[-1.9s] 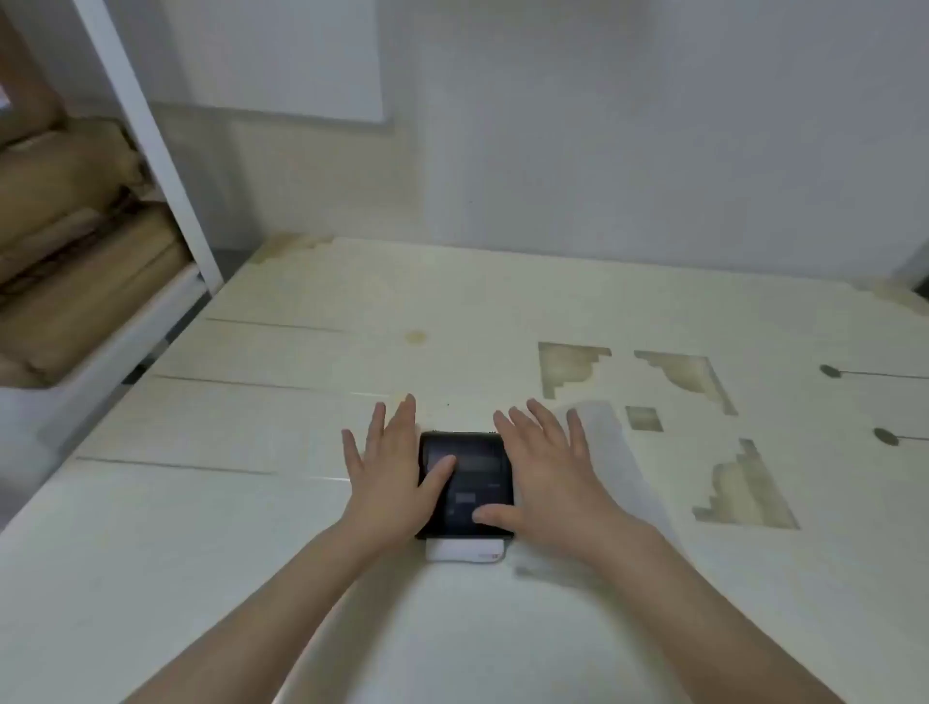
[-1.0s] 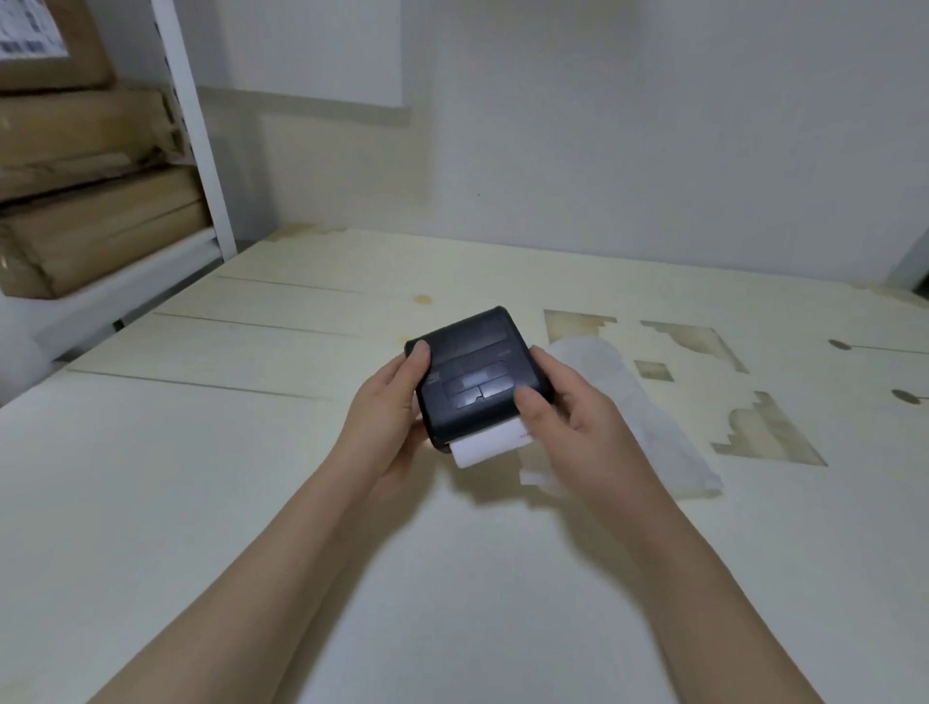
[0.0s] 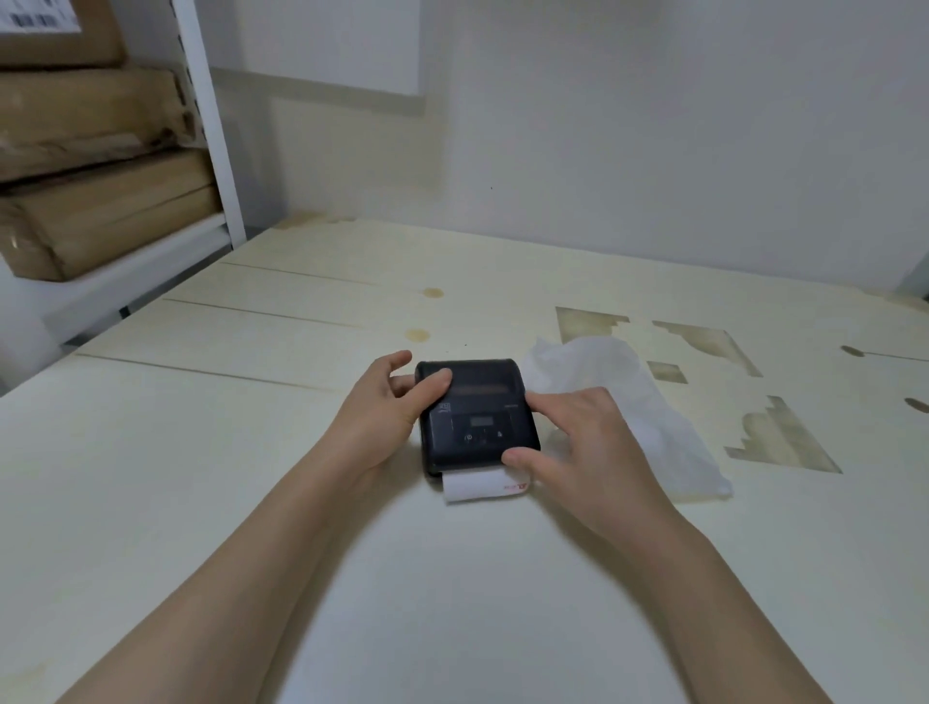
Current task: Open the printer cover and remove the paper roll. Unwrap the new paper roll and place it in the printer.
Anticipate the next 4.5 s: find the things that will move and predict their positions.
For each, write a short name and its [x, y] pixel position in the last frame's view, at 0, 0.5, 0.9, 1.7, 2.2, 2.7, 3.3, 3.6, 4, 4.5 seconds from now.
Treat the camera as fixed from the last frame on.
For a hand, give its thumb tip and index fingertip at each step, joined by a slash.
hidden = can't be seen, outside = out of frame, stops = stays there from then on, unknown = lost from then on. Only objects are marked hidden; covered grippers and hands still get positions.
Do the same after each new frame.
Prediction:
black portable label printer: [476, 417] [475, 410] [470, 398] [461, 384] [469, 389] stops
flat white label paper with red logo: [483, 483] [470, 457] [470, 457] [452, 435] [530, 385] [838, 495] [897, 512] stops
translucent white plastic bag: [639, 415] [639, 415] [639, 415] [639, 415] [639, 415] [639, 415] [630, 403] [641, 396] [668, 428] [683, 437]
left hand: [446, 364]/[414, 345] [448, 455]/[461, 350] [443, 338]/[417, 317] [407, 311]/[422, 343] [416, 332]/[380, 315] [673, 488]/[680, 451] [722, 480]/[714, 465] [737, 471]/[719, 473] [585, 427]/[574, 428] [659, 451]/[648, 451]
right hand: [507, 451]/[509, 393] [504, 439]/[521, 364] [518, 387]/[557, 325] [483, 466]/[477, 428] [575, 399]/[542, 360] [765, 499]/[771, 482] [736, 482]/[729, 477] [753, 479]/[753, 484] [815, 488]/[806, 492] [753, 481]/[786, 471]

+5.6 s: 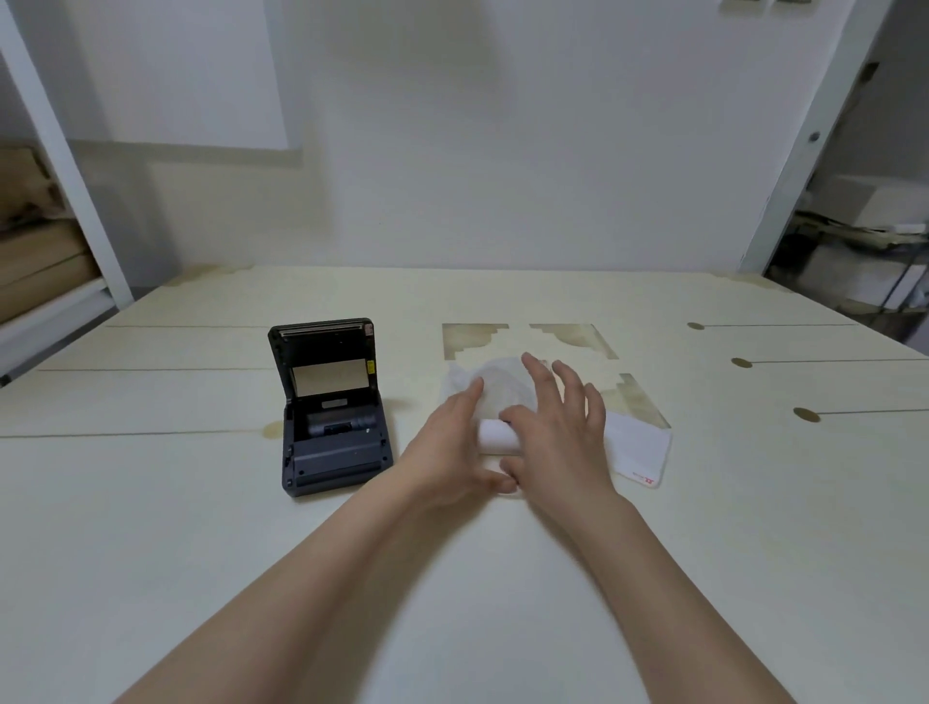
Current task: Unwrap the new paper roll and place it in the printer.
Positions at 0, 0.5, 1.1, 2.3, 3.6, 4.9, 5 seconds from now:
translucent white plastic bag: [496, 395] [496, 424] [488, 440] stops
white paper roll with red print: [498, 435] [531, 377] [507, 350] [472, 397] [433, 387] [338, 419] [342, 415]
left hand: [516, 480]/[478, 375] [512, 477]/[501, 388] [463, 389]/[472, 381] [460, 395]/[456, 359] [436, 397]/[422, 369] [352, 481]/[332, 391] [352, 477]/[333, 386]
right hand: [513, 455]/[508, 427] [527, 376]/[520, 360] [530, 333]/[495, 342] [520, 361]/[511, 365] [493, 439]/[505, 474] [356, 416]/[346, 398] [357, 407]/[351, 391]

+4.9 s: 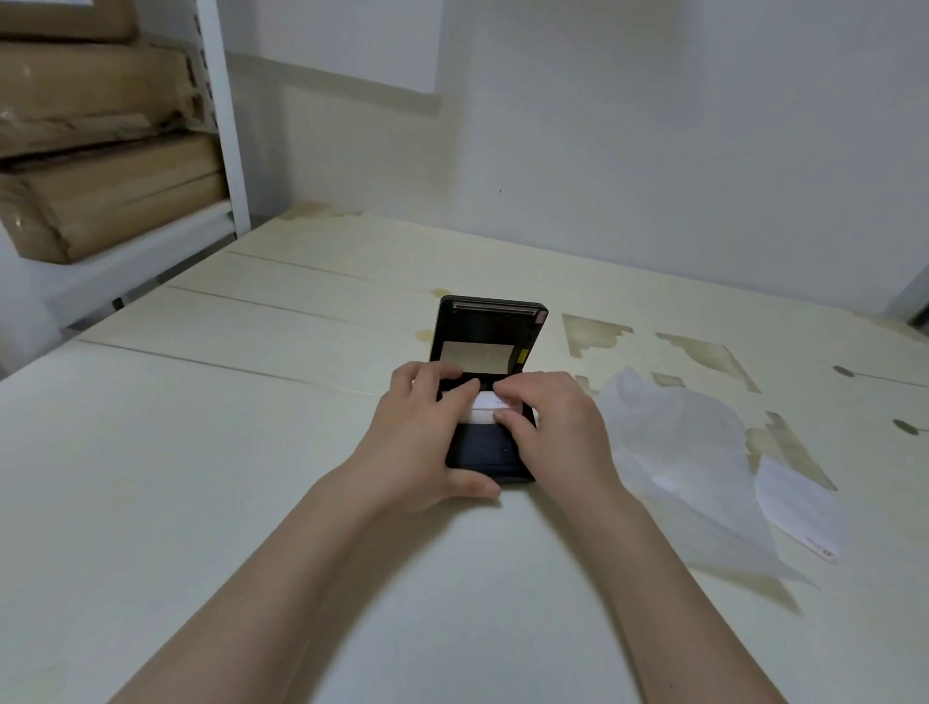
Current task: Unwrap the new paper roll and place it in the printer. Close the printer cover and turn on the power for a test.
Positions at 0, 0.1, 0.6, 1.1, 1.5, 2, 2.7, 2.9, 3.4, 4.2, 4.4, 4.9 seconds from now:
black portable label printer: [485, 383] [491, 381] [493, 374] [493, 374] [493, 374] [493, 374] [495, 384] [493, 399] [493, 405] [492, 402] [493, 362] [473, 396]
white paper roll with red print: [488, 406] [491, 402] [489, 394] [491, 399] [503, 409] [502, 428] [492, 438] [496, 462] [495, 472] [468, 476] [421, 363] [442, 327]
left hand: [505, 481]/[484, 375] [502, 476]/[486, 369] [503, 459]/[488, 354] [503, 452]/[489, 367] [508, 457]/[492, 408] [501, 428]/[483, 402] [496, 454]/[443, 328] [495, 456]/[438, 330] [492, 462]/[478, 400] [457, 426]/[455, 370] [457, 382]/[423, 367] [435, 362]/[434, 338]
right hand: [506, 407]/[496, 385] [508, 398]/[499, 378] [517, 388]/[505, 385] [520, 413]/[507, 411] [526, 439]/[518, 424] [529, 438]/[522, 411] [537, 373]/[516, 356] [529, 422]/[512, 393] [523, 448]/[503, 415] [525, 342]/[532, 361] [545, 353]/[511, 356] [535, 347]/[500, 352]

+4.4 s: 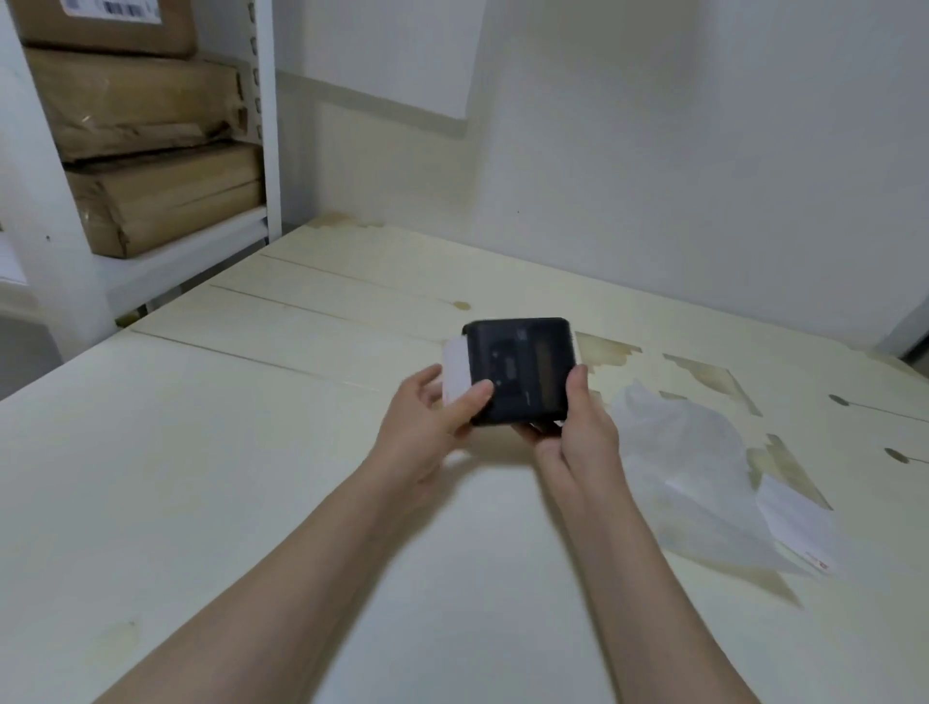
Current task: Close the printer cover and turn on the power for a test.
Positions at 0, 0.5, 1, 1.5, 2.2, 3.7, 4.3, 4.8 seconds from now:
black portable label printer: [520, 372] [503, 402] [498, 405] [495, 382] [483, 411] [500, 369] stops
white paper roll with red print: [456, 369] [480, 336] [471, 334] [468, 395] [465, 468] [498, 436] stops
left hand: [492, 387]/[455, 373] [472, 368]/[471, 346] [457, 348]/[464, 349] [466, 348]/[403, 328] [480, 401]/[455, 356] [483, 388]/[455, 311] stops
right hand: [571, 365]/[537, 367] [565, 359]/[530, 363] [569, 363]/[537, 398] [513, 371]/[554, 366] [523, 391]/[535, 354] [553, 369]/[529, 350] stops

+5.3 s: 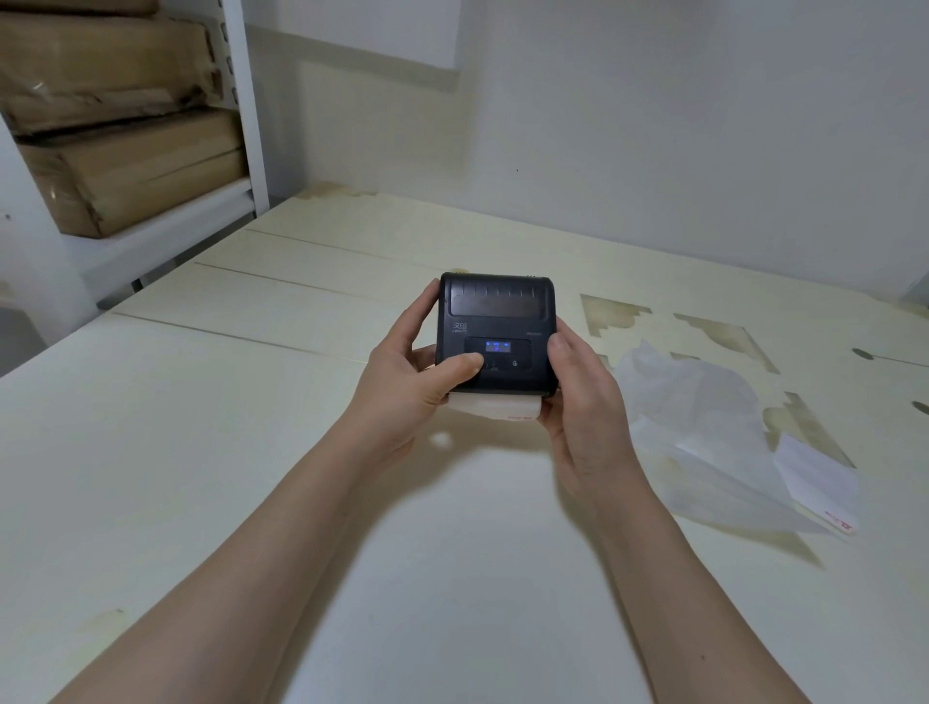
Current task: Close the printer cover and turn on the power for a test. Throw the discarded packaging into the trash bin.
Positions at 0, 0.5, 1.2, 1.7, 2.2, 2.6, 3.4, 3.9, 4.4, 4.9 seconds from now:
black portable label printer: [496, 334] [502, 334] [501, 334] [500, 332] [466, 316] [451, 331] [441, 346] [430, 343] stops
flat white label paper with red logo: [819, 483] [819, 483] [819, 483] [819, 483] [819, 483] [819, 483] [819, 483] [822, 484] [812, 461] [779, 484]
translucent white plastic bag: [704, 438] [704, 438] [704, 438] [704, 438] [704, 438] [704, 438] [704, 438] [704, 438] [696, 442] [706, 463]
white paper roll with red print: [495, 405] [496, 406] [494, 407] [495, 404] [478, 394] [468, 415] [457, 429] [444, 423] stops
left hand: [477, 359]/[446, 275] [461, 330]/[451, 271] [461, 332]/[451, 274] [459, 331]/[449, 275] [424, 316]/[406, 275] [420, 331]/[402, 286] [408, 340]/[395, 313] [686, 415]/[664, 369] [679, 404]/[633, 354] [665, 451]/[684, 379]
right hand: [542, 340]/[529, 318] [520, 370]/[536, 319] [520, 370]/[536, 316] [521, 363]/[532, 316] [574, 326]/[564, 316] [561, 332]/[547, 326] [589, 373]/[579, 344] [813, 506]/[831, 475] [821, 462]/[810, 446] [809, 499]/[849, 471]

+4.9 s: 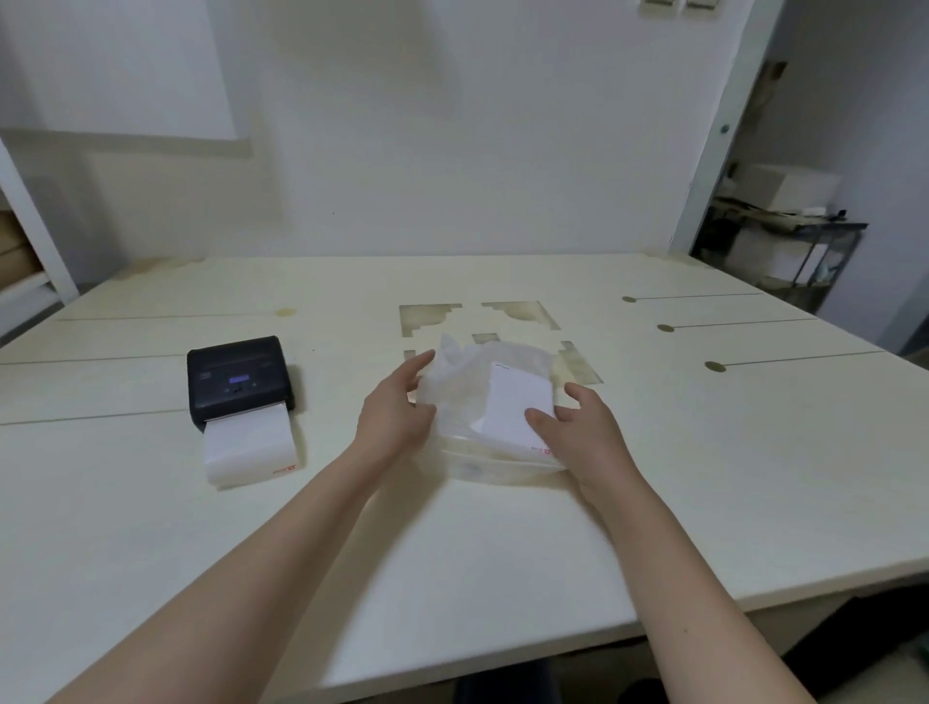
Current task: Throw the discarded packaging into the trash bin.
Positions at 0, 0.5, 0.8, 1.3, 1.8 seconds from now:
flat white label paper with red logo: [517, 406] [753, 508] [878, 668] outside hidden
translucent white plastic bag: [479, 409] [716, 456] [887, 624] outside outside
left hand: [423, 406]/[430, 348] [642, 460]/[687, 428] [815, 632]/[871, 617] outside outside
right hand: [527, 409]/[566, 383] [761, 513]/[763, 487] [884, 657]/[893, 626] outside outside

